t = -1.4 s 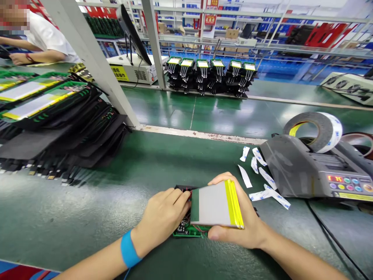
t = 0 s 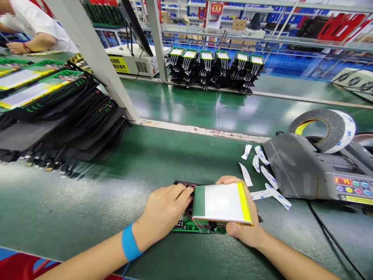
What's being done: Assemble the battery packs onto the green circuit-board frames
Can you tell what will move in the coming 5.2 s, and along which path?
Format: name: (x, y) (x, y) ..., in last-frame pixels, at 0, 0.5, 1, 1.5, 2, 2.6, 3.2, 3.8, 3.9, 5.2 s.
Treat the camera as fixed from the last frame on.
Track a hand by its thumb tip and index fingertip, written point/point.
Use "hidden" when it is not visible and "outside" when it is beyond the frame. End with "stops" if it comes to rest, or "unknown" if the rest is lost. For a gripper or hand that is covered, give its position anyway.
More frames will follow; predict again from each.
silver battery pack with yellow edge: (222, 203) (225, 210) (223, 205) (222, 203) (223, 201) (225, 202) (226, 226) (223, 213) (222, 213) (220, 210)
green circuit-board frame with black flaps: (207, 215) (208, 214) (207, 214) (207, 213) (209, 213) (210, 213) (206, 206) (206, 200) (203, 201) (193, 209)
left hand: (189, 196)/(192, 192) (186, 195)/(190, 186) (188, 195)/(192, 186) (189, 190)/(193, 188) (188, 189)/(194, 189) (184, 220)/(189, 217) (188, 194)/(199, 192) (185, 188)/(188, 182) (185, 188)/(188, 184) (184, 194)/(189, 197)
right hand: (232, 231)/(227, 185) (234, 255)/(230, 189) (234, 239)/(228, 188) (233, 235)/(228, 184) (232, 234)/(228, 185) (234, 235)/(228, 185) (220, 256)/(232, 208) (223, 269)/(227, 198) (220, 267)/(222, 196) (218, 220)/(219, 188)

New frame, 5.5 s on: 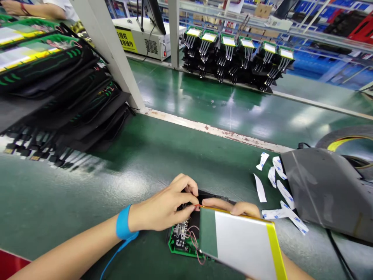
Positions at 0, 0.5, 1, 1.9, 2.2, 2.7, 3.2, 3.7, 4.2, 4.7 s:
silver battery pack with yellow edge: (240, 241) (239, 240) (240, 241) (250, 245) (252, 244) (253, 245) (250, 247) (252, 248) (249, 247) (235, 241)
green circuit-board frame with black flaps: (201, 229) (198, 232) (202, 232) (233, 254) (236, 254) (239, 254) (236, 251) (235, 250) (231, 248) (236, 250)
left hand: (192, 206)/(199, 210) (192, 206)/(198, 210) (192, 213)/(197, 211) (184, 221)/(200, 221) (193, 239)/(199, 246) (191, 234)/(196, 243) (183, 239)/(193, 235) (186, 242)/(198, 213) (181, 241)/(191, 216) (183, 241)/(192, 224)
right hand: (249, 264)/(231, 216) outside/(236, 220) outside/(230, 219) outside/(259, 215) outside/(260, 217) outside/(261, 219) outside/(259, 226) outside/(264, 227) outside/(260, 225) outside/(235, 216)

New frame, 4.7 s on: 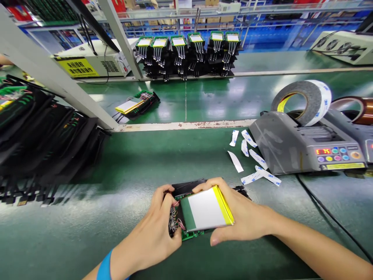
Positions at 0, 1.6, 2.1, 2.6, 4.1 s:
silver battery pack with yellow edge: (206, 209) (195, 207) (197, 210) (203, 213) (205, 218)
green circuit-board frame with black flaps: (198, 214) (191, 194) (191, 194) (191, 194) (197, 209)
silver battery pack with yellow edge: (129, 105) (158, 99) (176, 105) (147, 134) (143, 140)
green circuit-board frame with black flaps: (139, 104) (166, 98) (178, 102) (154, 128) (148, 133)
left hand: (173, 227)/(176, 211) (146, 96)/(151, 105) (179, 101)/(177, 105) (154, 127)/(150, 127) (180, 196)/(192, 204)
right hand: (215, 248)/(204, 191) (197, 214)/(192, 203) (207, 219)/(197, 210) (221, 224)/(211, 213) (218, 238)/(217, 226)

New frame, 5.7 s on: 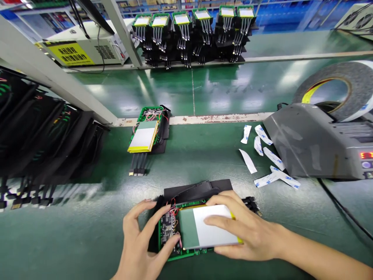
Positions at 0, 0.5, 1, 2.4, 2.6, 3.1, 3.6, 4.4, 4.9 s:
silver battery pack with yellow edge: (209, 226) (208, 226) (210, 225) (207, 225) (206, 225) (199, 225) (200, 219) stops
left hand: (167, 229)/(167, 210) (162, 231)/(167, 212) (164, 250)/(183, 232) (165, 257)/(181, 241) (169, 261)/(181, 238) (162, 248)/(178, 241) (175, 256)/(189, 242) (173, 258)/(189, 243) (159, 204)/(169, 189)
right hand: (220, 245)/(208, 223) (220, 247)/(208, 224) (219, 247)/(207, 223) (218, 247)/(207, 224) (217, 248)/(204, 226) (212, 242)/(197, 222) (222, 240)/(212, 185) (226, 225)/(216, 191) (158, 215)/(160, 213)

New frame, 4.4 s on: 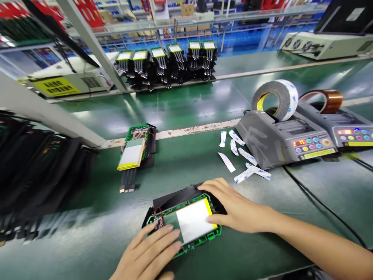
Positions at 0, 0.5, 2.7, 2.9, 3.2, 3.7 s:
green circuit-board frame with black flaps: (184, 227) (179, 236) hidden (180, 230) (172, 238) (170, 240)
small piece of amber tape: hidden hidden (349, 156) (223, 200) (173, 219) (170, 220)
left hand: (165, 259)/(178, 241) (150, 212)/(158, 197) unknown
right hand: (208, 219)/(198, 191) (148, 221)/(150, 220) (352, 156)/(354, 160) (228, 208)/(227, 205) (175, 224)/(179, 219) (176, 220)/(171, 220)

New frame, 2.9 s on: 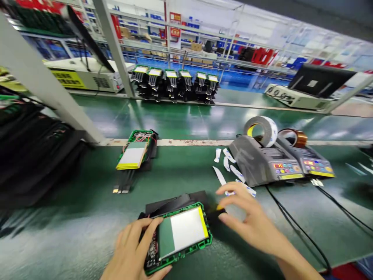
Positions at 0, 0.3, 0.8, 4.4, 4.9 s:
green circuit-board frame with black flaps: (177, 235) (178, 239) (179, 242) (95, 163) (95, 163)
silver battery pack with yellow edge: (132, 156) (132, 156) (132, 156) (209, 210) (226, 215)
green circuit-board frame with black flaps: (139, 149) (139, 149) (139, 149) (190, 214) (187, 221)
small piece of amber tape: (220, 208) (172, 224) (169, 225) (103, 155) (103, 155)
right hand: (224, 214)/(224, 212) (172, 230)/(177, 224) (174, 225)/(169, 224) (203, 208)/(188, 192) (233, 191)/(228, 188)

